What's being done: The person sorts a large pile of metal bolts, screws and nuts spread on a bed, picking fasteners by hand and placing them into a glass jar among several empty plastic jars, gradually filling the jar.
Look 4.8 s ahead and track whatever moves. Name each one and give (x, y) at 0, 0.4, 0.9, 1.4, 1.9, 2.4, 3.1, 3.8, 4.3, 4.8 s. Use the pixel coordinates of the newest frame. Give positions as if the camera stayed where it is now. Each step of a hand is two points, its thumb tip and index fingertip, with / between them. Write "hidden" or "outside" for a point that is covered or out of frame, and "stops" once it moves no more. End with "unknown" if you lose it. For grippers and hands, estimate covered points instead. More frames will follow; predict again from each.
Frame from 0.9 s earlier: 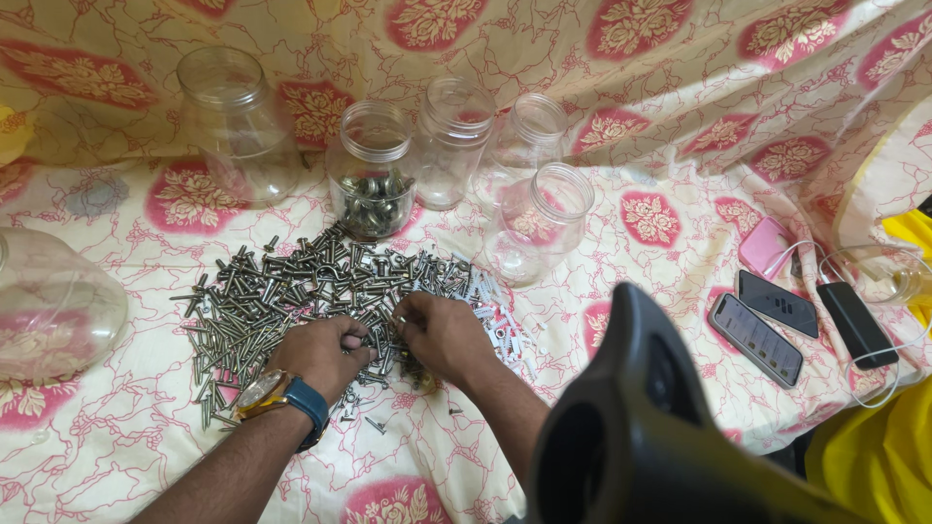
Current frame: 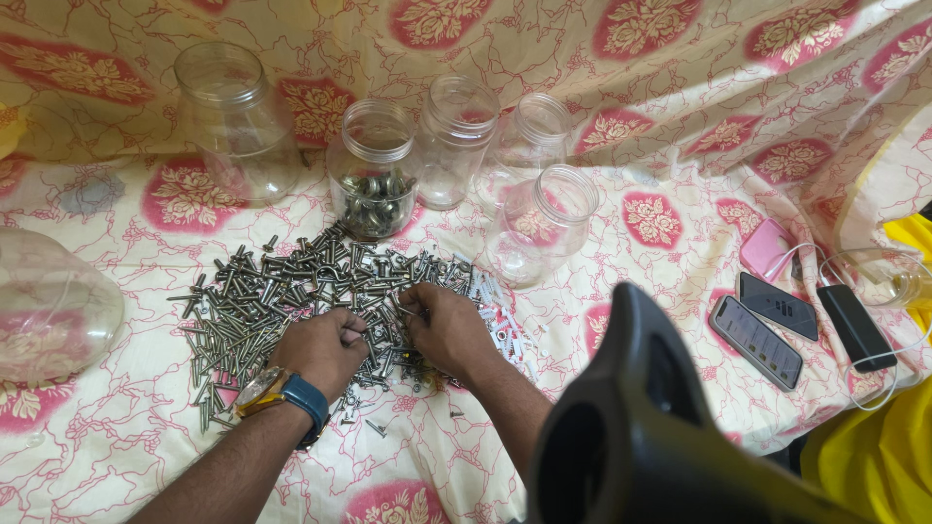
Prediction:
small bunch of metal screws: (354, 333) (345, 327) (342, 342) (364, 355) (396, 362) (397, 356) (272, 324) (290, 292) stops
left hand: (364, 346)/(359, 331) (357, 334)/(353, 321) (357, 346)/(345, 338) (375, 364)/(365, 355) (411, 369)/(399, 360) (409, 362)/(398, 353) (285, 328)/(275, 315) (298, 306)/(297, 278) (297, 305)/(298, 290) (297, 311)/(298, 294)
right hand: (411, 319)/(406, 299) (407, 323)/(402, 303) (413, 325)/(410, 309) (462, 333)/(449, 321) (485, 350)/(483, 330) (477, 336)/(475, 321) (350, 319)/(355, 303) (315, 290)/(304, 257) (315, 289)/(316, 267) (318, 283)/(322, 267)

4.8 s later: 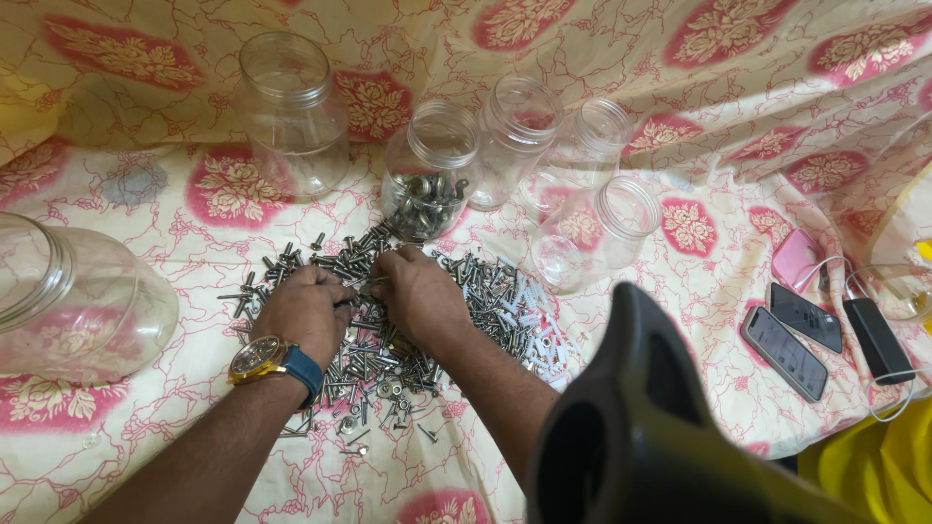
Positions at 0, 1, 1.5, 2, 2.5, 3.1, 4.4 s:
small bunch of metal screws: (345, 301) (370, 287) (379, 294) stops
left hand: (349, 315)/(349, 296) (387, 300)/(380, 267) (397, 308)/(398, 278) (382, 308)/(375, 273) (387, 300)/(383, 267) (388, 306)/(381, 271) (391, 310)/(382, 278)
right hand: (375, 289)/(377, 272) (408, 278)/(401, 266) (401, 292)/(399, 266) (396, 299)/(403, 264) (403, 288)/(414, 246) stops

